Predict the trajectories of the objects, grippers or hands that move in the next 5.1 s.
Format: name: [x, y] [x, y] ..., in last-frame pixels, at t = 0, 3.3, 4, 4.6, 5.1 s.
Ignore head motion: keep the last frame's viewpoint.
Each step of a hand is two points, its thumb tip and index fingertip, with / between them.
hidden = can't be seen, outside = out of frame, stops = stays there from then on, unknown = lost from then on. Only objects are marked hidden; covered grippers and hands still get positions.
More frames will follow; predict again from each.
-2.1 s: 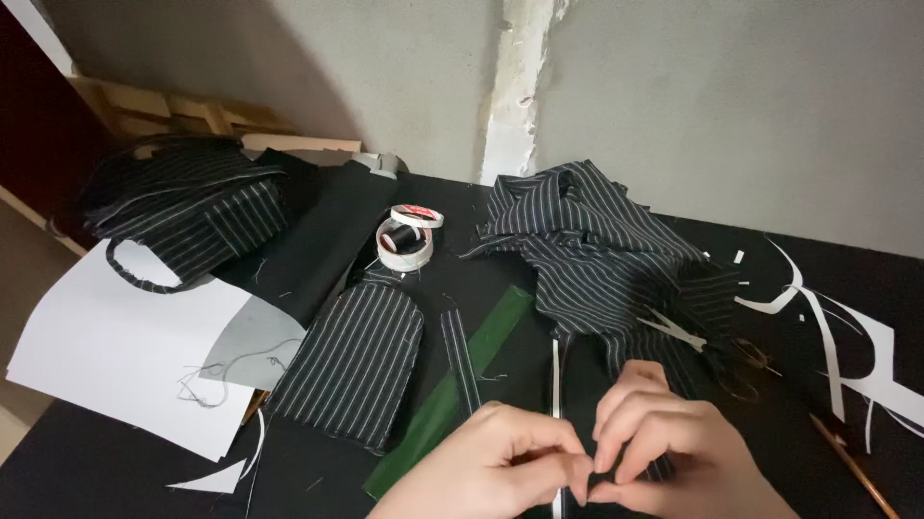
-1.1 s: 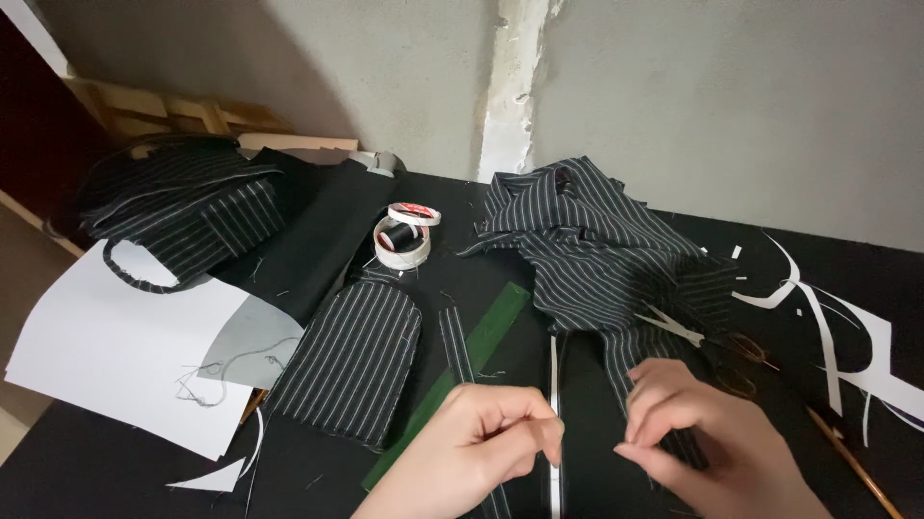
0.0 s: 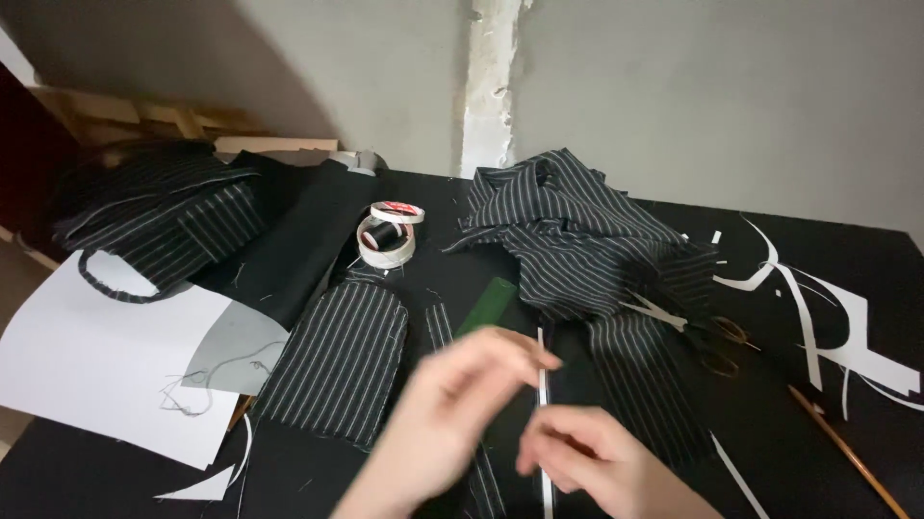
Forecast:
pinstriped fabric strip with white backing strip: [544, 404] [544, 404] [551, 503] [563, 470] [570, 447]
left hand: [520, 365]/[535, 388] [543, 351]/[525, 346] [554, 367]/[537, 360] [559, 355]/[542, 330] [553, 345]/[547, 329]
right hand: [531, 444]/[533, 477] [817, 466]/[781, 463] [577, 381]/[573, 399] [588, 386]/[569, 367] [568, 409]/[548, 390]

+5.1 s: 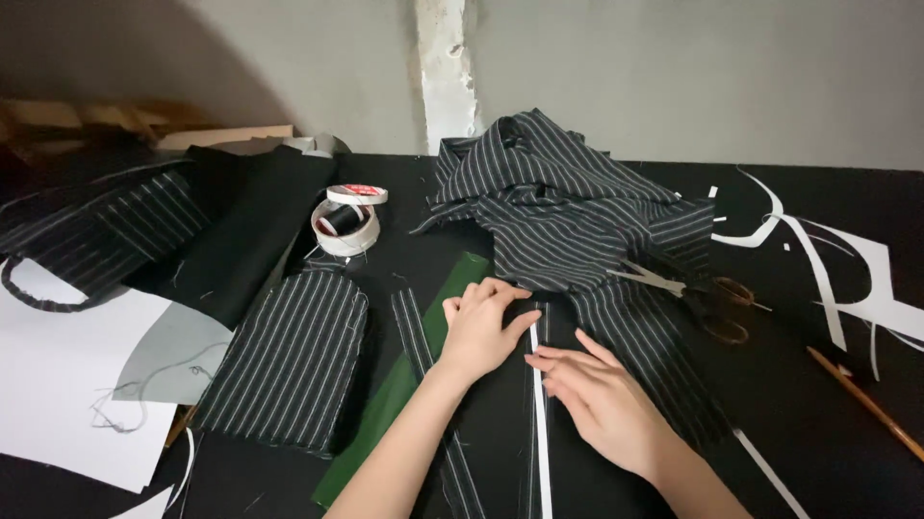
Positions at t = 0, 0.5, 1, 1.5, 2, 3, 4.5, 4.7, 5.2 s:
pinstriped fabric strip with white backing strip: [540, 418] [539, 436] [548, 421] [550, 422] [548, 421] [542, 420] [555, 429] [553, 429] [560, 440]
left hand: [535, 313]/[528, 298] [543, 316]/[532, 312] [551, 331]/[548, 305] [570, 324]/[570, 314] [570, 315]/[563, 304] [575, 315]/[570, 290] [569, 318]/[577, 298] [567, 318]/[574, 292] [598, 336]/[602, 312]
right hand: [551, 382]/[529, 362] [542, 392]/[525, 366] [579, 353]/[561, 356] [575, 357]/[551, 359] [572, 359]/[547, 358] [571, 361]/[546, 356] [575, 362]/[551, 356] [575, 363]/[551, 357] [623, 348]/[599, 341]

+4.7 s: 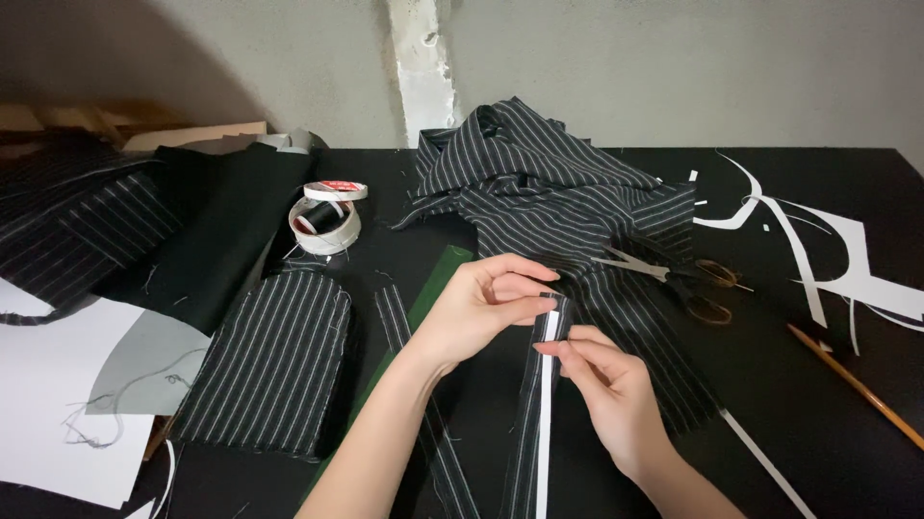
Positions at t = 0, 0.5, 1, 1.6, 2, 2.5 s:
pinstriped fabric strip with white backing strip: [541, 418] [549, 429] [562, 427] [511, 364] [515, 339] [528, 332]
left hand: [550, 306]/[556, 280] [582, 323]/[584, 299] [589, 320]/[590, 285] [522, 252]/[515, 217] [522, 235]/[517, 198] [526, 232]/[528, 214]
right hand: [561, 351]/[537, 346] [607, 334]/[583, 328] [615, 335]/[588, 335] [596, 248]/[562, 240] [562, 279]/[551, 251] [559, 287]/[542, 232]

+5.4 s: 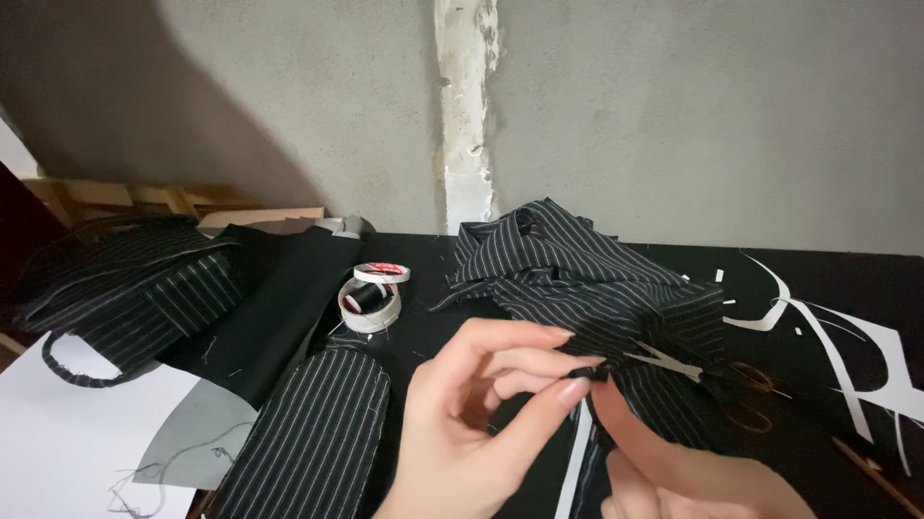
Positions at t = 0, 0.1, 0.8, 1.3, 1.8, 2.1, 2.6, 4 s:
pinstriped fabric strip with white backing strip: [577, 469] [574, 468] [583, 457] [593, 463] [595, 492] [580, 475] [583, 468] [574, 471]
left hand: [583, 385]/[565, 337] [580, 384]/[561, 340] [588, 387]/[573, 351] [593, 390]/[587, 350] [620, 412]/[598, 353] [613, 397]/[597, 367] [587, 389]/[597, 391] [588, 388]/[599, 399]
right hand: [631, 407]/[620, 473] [653, 411]/[600, 432] [617, 442]/[606, 369] [622, 424]/[609, 397] [628, 414]/[604, 386] [619, 419]/[607, 383] [625, 434]/[611, 403] [623, 423]/[641, 462]

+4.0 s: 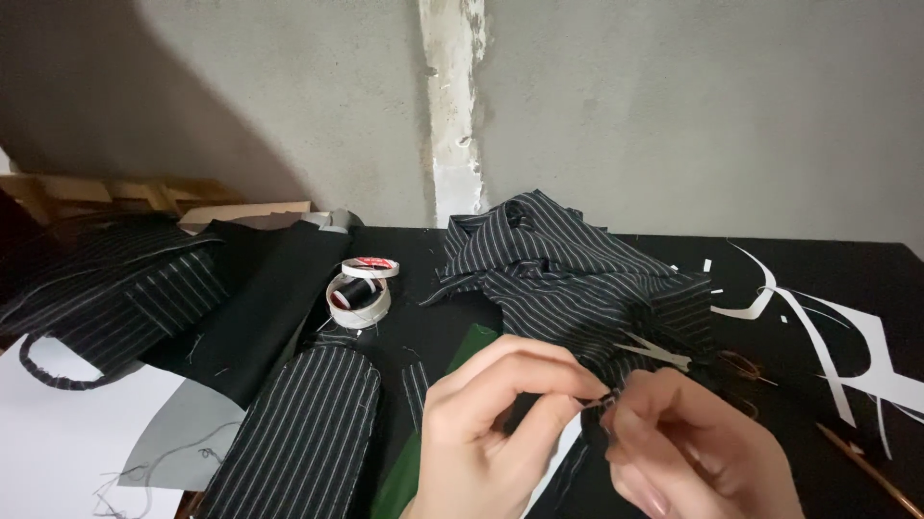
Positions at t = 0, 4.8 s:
pinstriped fabric strip with white backing strip: [566, 464] [530, 508]
left hand: [580, 382]/[591, 393] [550, 402]/[536, 354]

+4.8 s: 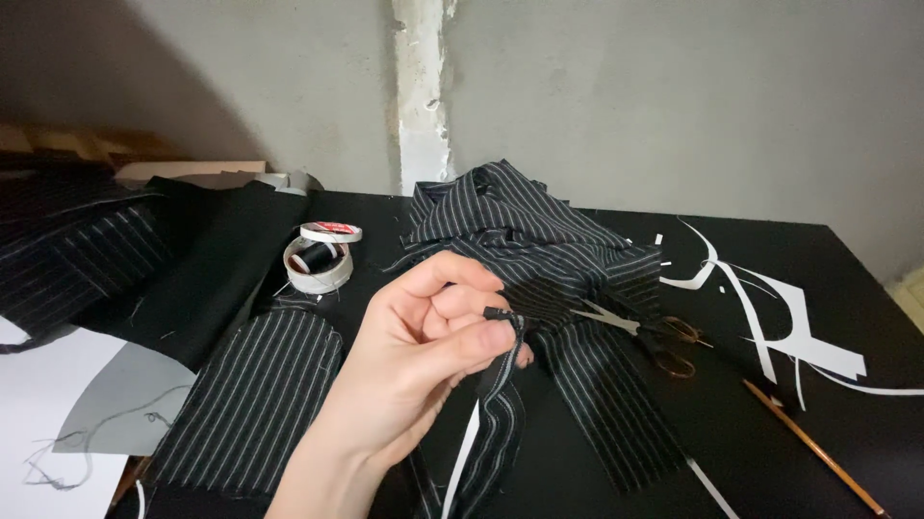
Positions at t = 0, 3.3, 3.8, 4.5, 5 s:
pinstriped fabric strip with white backing strip: [488, 432] [509, 382] [511, 385] [525, 392] [521, 359]

